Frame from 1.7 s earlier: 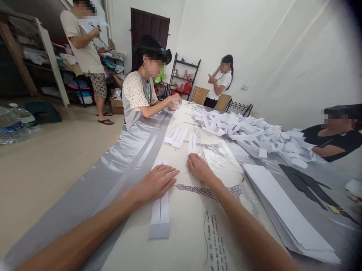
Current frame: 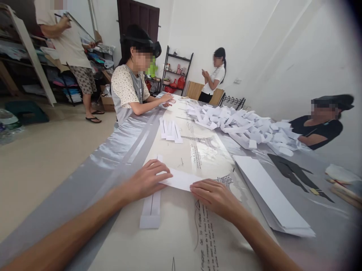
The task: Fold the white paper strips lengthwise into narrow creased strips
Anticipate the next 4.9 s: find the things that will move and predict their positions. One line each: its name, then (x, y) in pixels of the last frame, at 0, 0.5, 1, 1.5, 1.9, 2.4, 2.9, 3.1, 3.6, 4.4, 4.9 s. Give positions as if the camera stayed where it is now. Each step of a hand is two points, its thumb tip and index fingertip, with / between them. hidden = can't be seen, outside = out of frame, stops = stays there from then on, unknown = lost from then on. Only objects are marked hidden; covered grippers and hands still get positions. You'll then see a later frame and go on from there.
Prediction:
long white paper strip: (184, 181) (189, 185) (200, 203) (195, 202) (195, 202) (194, 202) (195, 202) (195, 203) (195, 204) (199, 207) (200, 208)
left hand: (167, 182)/(174, 181) (197, 231)/(204, 215) (176, 197)/(180, 185) (174, 193)/(180, 185) (172, 192)/(174, 184) (171, 191)/(175, 183) (172, 188)/(175, 180) (172, 189)/(175, 179) (172, 190)/(174, 178) (180, 182)/(180, 176) (184, 184)/(183, 172)
right hand: (196, 192)/(187, 194) (196, 175)/(203, 160) (193, 190)/(188, 173) (188, 197)/(179, 178) (187, 198)/(177, 179) (187, 198)/(176, 181) (186, 198)/(176, 181) (186, 199)/(175, 181) (186, 199)/(176, 181) (191, 202)/(180, 184) (198, 206)/(185, 187)

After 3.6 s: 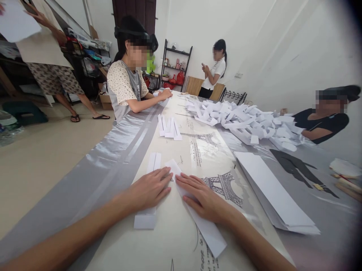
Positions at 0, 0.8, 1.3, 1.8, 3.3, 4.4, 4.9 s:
long white paper strip: (194, 205) (196, 207) (196, 208) (197, 207) (198, 211) (191, 181) (190, 170)
left hand: (171, 189)/(173, 177) (178, 181)/(179, 174) (183, 182)/(182, 170) (181, 183)/(181, 170) (179, 181)/(189, 179) (170, 182)/(162, 187) (178, 175)/(167, 183)
right hand: (185, 198)/(174, 180) (190, 201)/(179, 183) (197, 205)/(184, 186) (231, 269)/(213, 240) (210, 213)/(208, 208) (225, 163)/(224, 168) (218, 152)/(211, 155)

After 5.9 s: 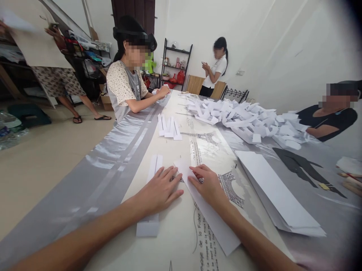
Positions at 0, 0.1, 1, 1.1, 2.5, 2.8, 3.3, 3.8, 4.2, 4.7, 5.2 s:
long white paper strip: (205, 205) (204, 205) (204, 205) (204, 205) (201, 205) (201, 205) (201, 207) (201, 208) (201, 208) (200, 206) (195, 203)
left hand: (183, 192)/(184, 177) (184, 193)/(183, 177) (182, 194)/(183, 180) (180, 193)/(182, 181) (177, 184)/(178, 173) (177, 185)/(178, 174) (175, 184)/(175, 176) (175, 184)/(176, 177) (177, 187)/(176, 180) (177, 186)/(177, 176) (174, 180)/(171, 177)
right hand: (191, 176)/(187, 169) (191, 176)/(186, 170) (191, 179)/(179, 173) (191, 179)/(179, 172) (184, 189)/(174, 174) (184, 189)/(174, 176) (185, 189)/(173, 177) (184, 189)/(173, 176) (184, 189)/(172, 176) (184, 191)/(173, 175) (198, 221)/(184, 198)

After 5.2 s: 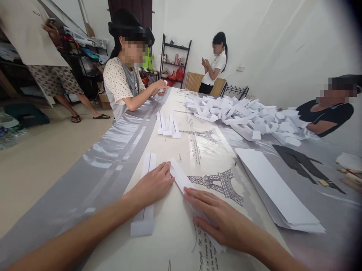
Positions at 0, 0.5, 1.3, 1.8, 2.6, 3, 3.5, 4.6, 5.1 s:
long white paper strip: (195, 202) (195, 202) (194, 201) (195, 200) (194, 203) (194, 202) (195, 201) (188, 167) (190, 198)
left hand: (173, 178)/(170, 176) (185, 184)/(176, 173) (185, 185)/(176, 165) (185, 185)/(176, 166) (169, 179)/(175, 176) (173, 179)/(174, 177) (176, 182)/(181, 173) (183, 169)/(181, 178) (170, 178)/(170, 175)
right hand: (197, 220)/(183, 197) (202, 224)/(186, 200) (213, 261)/(204, 222) (189, 199)/(191, 208) (186, 196)/(177, 184) (191, 206)/(182, 193) (213, 239)/(195, 218) (201, 159)/(201, 145) (182, 181)/(180, 177)

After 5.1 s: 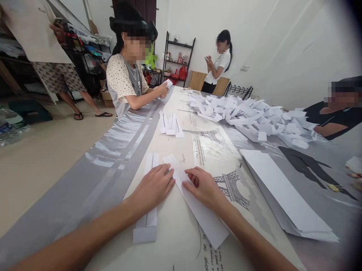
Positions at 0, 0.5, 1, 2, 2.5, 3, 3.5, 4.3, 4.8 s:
long white paper strip: (194, 199) (195, 200) (194, 201) (186, 202) (185, 198) (185, 195) (188, 199) (190, 202) (191, 201)
left hand: (173, 178)/(173, 176) (174, 179)/(171, 178) (174, 179)/(172, 177) (166, 181)/(173, 171) (172, 180)/(175, 168) (172, 179)/(174, 166) (175, 176)/(174, 164) (184, 178)/(174, 163) (185, 180)/(174, 163)
right hand: (186, 182)/(183, 178) (188, 181)/(183, 174) (189, 184)/(183, 174) (176, 203)/(172, 176) (175, 204)/(171, 178) (187, 198)/(171, 176) (189, 209)/(181, 185) (207, 232)/(198, 206) (211, 241)/(202, 212)

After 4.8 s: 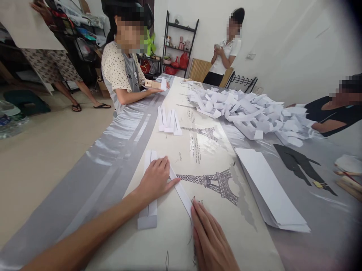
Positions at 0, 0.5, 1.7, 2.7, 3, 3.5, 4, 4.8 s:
long white paper strip: (184, 198) (186, 200) (183, 197) (190, 191) (185, 190) (174, 197) (170, 194) (166, 190)
left hand: (180, 178)/(171, 162) (179, 178)/(170, 164) (167, 169)/(167, 169) (165, 173)/(162, 176) (159, 162)/(158, 161) (162, 171)/(163, 162) (165, 170)/(166, 160) (165, 170)/(166, 159)
right hand: (200, 231)/(193, 209) (205, 248)/(203, 227) (198, 227)/(195, 219) (211, 198)/(218, 202) (204, 198)/(200, 186) (176, 208)/(176, 198) (183, 229)/(171, 214) (171, 224)/(162, 222)

